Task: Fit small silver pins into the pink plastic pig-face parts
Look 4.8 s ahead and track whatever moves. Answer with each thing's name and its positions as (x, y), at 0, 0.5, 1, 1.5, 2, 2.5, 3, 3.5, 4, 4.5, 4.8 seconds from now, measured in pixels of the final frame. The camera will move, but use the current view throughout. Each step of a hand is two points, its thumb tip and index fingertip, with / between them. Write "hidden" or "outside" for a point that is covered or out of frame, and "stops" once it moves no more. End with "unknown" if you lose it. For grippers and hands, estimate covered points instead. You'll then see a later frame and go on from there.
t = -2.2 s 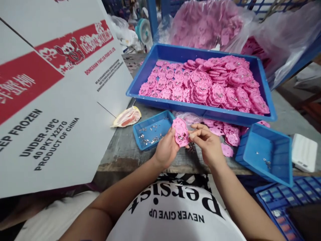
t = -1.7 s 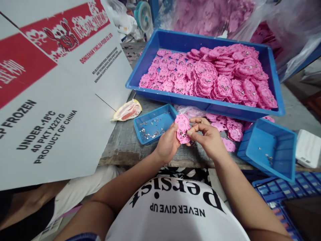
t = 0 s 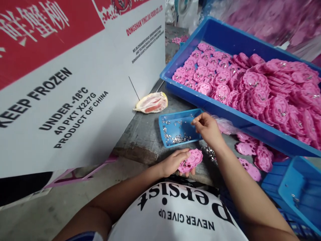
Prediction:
pink plastic pig-face part: (191, 161) (190, 158) (196, 146) (196, 151) (190, 144) (193, 151) (196, 154) (194, 152) stops
left hand: (194, 152)/(195, 161) (192, 148)/(195, 156) (200, 145)/(203, 144) (201, 155)/(199, 154) (196, 148)/(191, 150) (201, 155)/(196, 153) (203, 158)/(200, 155) (202, 156)/(197, 154) (200, 154)/(195, 153) stops
right hand: (192, 121)/(195, 123) (193, 125)/(192, 124) (230, 138)/(230, 141) (230, 153)/(228, 151) (218, 144)/(216, 144) (222, 144)/(222, 146) (222, 144)/(221, 144) (222, 145)/(218, 143) (222, 150)/(218, 152) (225, 155)/(220, 152) (217, 158)/(210, 152)

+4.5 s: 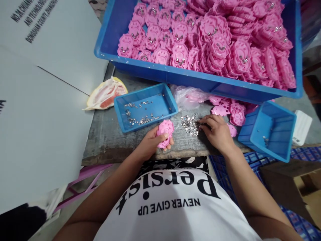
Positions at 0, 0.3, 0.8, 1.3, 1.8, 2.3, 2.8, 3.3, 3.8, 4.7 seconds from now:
pink plastic pig-face part: (165, 133) (165, 134) (166, 133) (165, 133) (165, 133) (165, 134) (163, 134) (164, 137) (153, 150) (151, 152)
small shallow blue tray of silver pins: (145, 108) (145, 108) (145, 108) (145, 108) (145, 108) (145, 108) (145, 108) (145, 108) (155, 111) (155, 111)
left hand: (171, 134)/(170, 134) (171, 133)/(170, 134) (171, 133)/(170, 134) (170, 134)/(169, 134) (170, 134)/(169, 134) (169, 134)/(169, 134) (167, 137)/(167, 136) (169, 141)/(170, 138) (157, 157)/(159, 155) (155, 160)/(155, 155)
right hand: (201, 124)/(197, 123) (194, 131)/(187, 127) (201, 131)/(193, 128) (197, 135)/(187, 131) (195, 132)/(185, 127) (196, 132)/(187, 131) (198, 132)/(190, 130) (180, 126)/(170, 122) (168, 123)/(167, 120) (157, 123)/(157, 120)

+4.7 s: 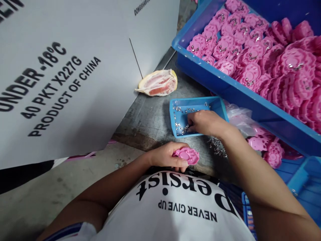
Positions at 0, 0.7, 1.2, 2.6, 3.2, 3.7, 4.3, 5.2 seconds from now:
pink plastic pig-face part: (186, 156) (186, 154) (187, 149) (215, 149) (214, 148) (214, 147) (233, 24) (226, 42)
left hand: (192, 167)/(187, 161) (190, 165)/(188, 160) (193, 162)/(191, 153) (218, 135)/(225, 143) (217, 135)/(223, 138) (227, 151)/(220, 141) (234, 42)/(226, 23) (222, 52)/(222, 36)
right hand: (191, 128)/(190, 125) (191, 108)/(196, 112) (201, 110)/(206, 117) (221, 152)/(219, 159) (218, 150)/(216, 156) (236, 151)/(236, 149) (233, 167)/(229, 165) (229, 169)/(226, 166)

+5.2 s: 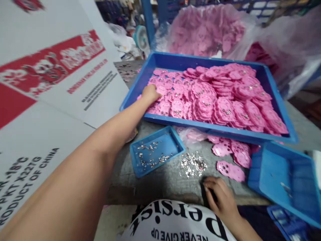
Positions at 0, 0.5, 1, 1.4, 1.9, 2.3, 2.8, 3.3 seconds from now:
pink plastic pig-face part: hidden hidden hidden hidden (218, 149) (232, 157) (164, 204) (147, 186)
left hand: (161, 98)/(157, 90) (223, 165)/(239, 163) outside (199, 234)/(208, 226) (189, 222)/(192, 204) (182, 205)/(184, 178) (169, 215)/(171, 192) (153, 193)/(150, 186)
right hand: (207, 190)/(202, 188) (205, 174)/(196, 169) (199, 185)/(191, 193) (225, 151)/(221, 148) (228, 154)/(215, 143) (230, 162)/(224, 144) (183, 220)/(180, 184) (205, 190)/(201, 182)

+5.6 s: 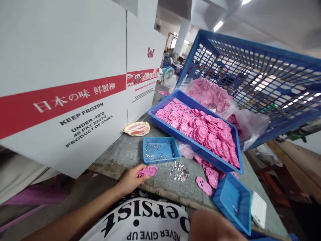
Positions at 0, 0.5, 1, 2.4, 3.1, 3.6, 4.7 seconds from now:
pink plastic pig-face part: (147, 172) (147, 171) (165, 175) (177, 172) (177, 174) (175, 171) (172, 173)
left hand: (149, 175)/(148, 173) (153, 175)/(149, 171) (170, 179)/(167, 177) (181, 176)/(179, 177) (182, 181)/(179, 177) (182, 179)/(178, 172) (179, 183)/(175, 169)

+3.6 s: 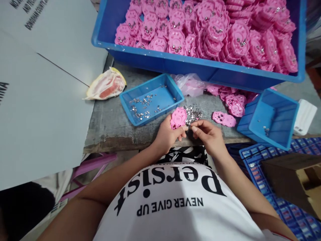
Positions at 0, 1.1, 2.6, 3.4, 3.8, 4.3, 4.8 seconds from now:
pink plastic pig-face part: (178, 120) (172, 127) (159, 138) (140, 133) (137, 122) (145, 120) (152, 123)
left hand: (189, 127)/(183, 120) (184, 138)/(175, 120) (159, 141)/(165, 125) (139, 137)/(147, 122) (134, 120)/(145, 112) (145, 118)/(150, 107) (150, 120)/(154, 107)
right hand: (191, 127)/(191, 126) (179, 126)/(181, 131) (158, 102)/(155, 102) (148, 102)/(151, 101) (139, 105)/(151, 105) (153, 116)/(163, 118) (156, 124)/(160, 126)

